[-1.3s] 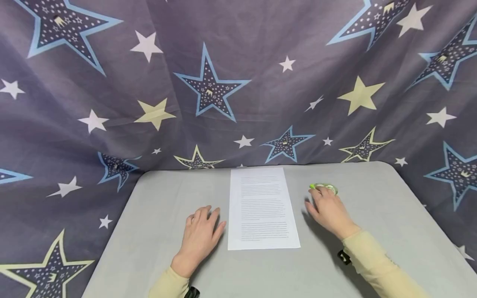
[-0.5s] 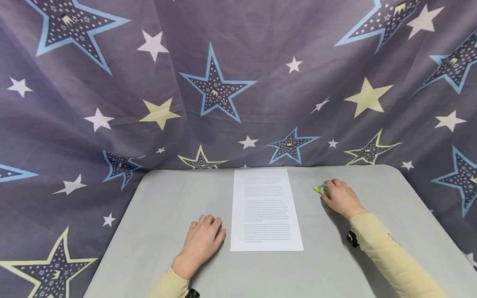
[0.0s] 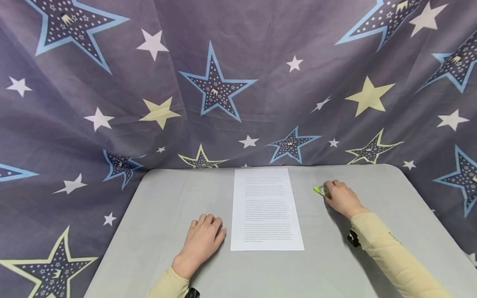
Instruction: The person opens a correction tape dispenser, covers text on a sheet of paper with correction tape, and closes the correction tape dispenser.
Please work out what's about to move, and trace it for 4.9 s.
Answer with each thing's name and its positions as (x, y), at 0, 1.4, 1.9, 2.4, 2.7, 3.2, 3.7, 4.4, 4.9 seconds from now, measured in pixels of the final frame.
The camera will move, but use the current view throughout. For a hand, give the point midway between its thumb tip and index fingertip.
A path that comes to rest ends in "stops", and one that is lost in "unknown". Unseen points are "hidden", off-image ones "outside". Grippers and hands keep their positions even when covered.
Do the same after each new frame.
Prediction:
green and clear correction tape dispenser: (324, 190) (300, 209) (288, 217) (286, 219) (286, 218) (283, 219) (275, 196) (255, 174) (250, 173)
left hand: (217, 226) (220, 225) (256, 224) (267, 222) (268, 224) (270, 226) (239, 199) (240, 178) (241, 180)
right hand: (318, 191) (292, 209) (282, 217) (280, 219) (278, 216) (273, 218) (263, 197) (247, 175) (243, 175)

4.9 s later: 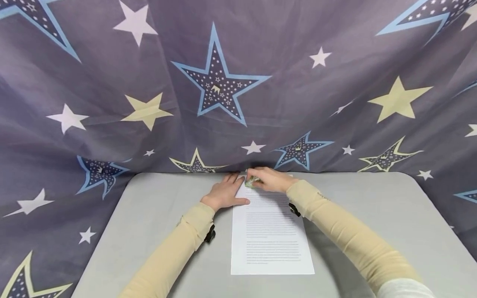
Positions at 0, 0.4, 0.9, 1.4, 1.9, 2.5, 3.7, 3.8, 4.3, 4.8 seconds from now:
green and clear correction tape dispenser: (253, 182) (252, 181) (251, 181) (251, 181) (252, 181) (251, 181) (255, 181) (256, 181) (260, 181) (264, 181)
right hand: (244, 183) (244, 182) (243, 183) (244, 182) (244, 181) (245, 181) (248, 181) (249, 181) (253, 181) (258, 181)

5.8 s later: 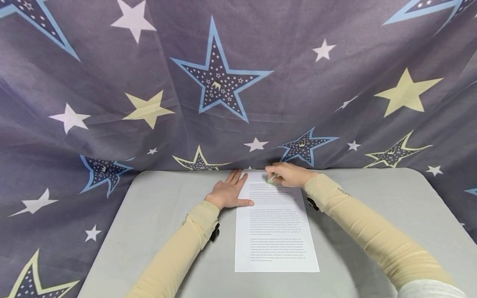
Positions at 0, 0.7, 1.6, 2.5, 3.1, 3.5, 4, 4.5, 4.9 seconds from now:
green and clear correction tape dispenser: (273, 178) (278, 178) (283, 178) (290, 178) (296, 178) (297, 178) (298, 179) (298, 180) (304, 185)
right hand: (267, 179) (272, 179) (277, 179) (283, 180) (289, 180) (290, 180) (291, 180) (291, 180) (297, 183)

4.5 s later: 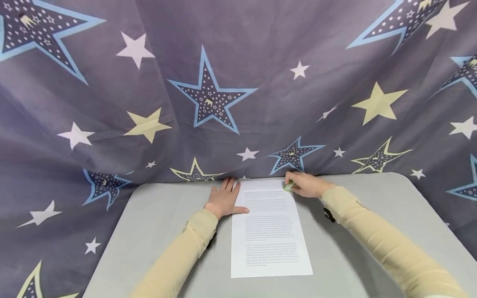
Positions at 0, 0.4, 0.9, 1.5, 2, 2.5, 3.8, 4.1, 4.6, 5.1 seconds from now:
green and clear correction tape dispenser: (290, 186) (295, 191) (296, 211) (290, 227) (288, 234) (285, 246) (288, 248) (292, 242) (316, 207) (325, 193)
left hand: (238, 195) (237, 200) (236, 202) (243, 205) (266, 237) (276, 254) (266, 252) (263, 252) (250, 251) (247, 255)
right hand: (283, 186) (289, 189) (288, 210) (280, 227) (281, 235) (278, 247) (279, 249) (282, 241) (306, 209) (315, 194)

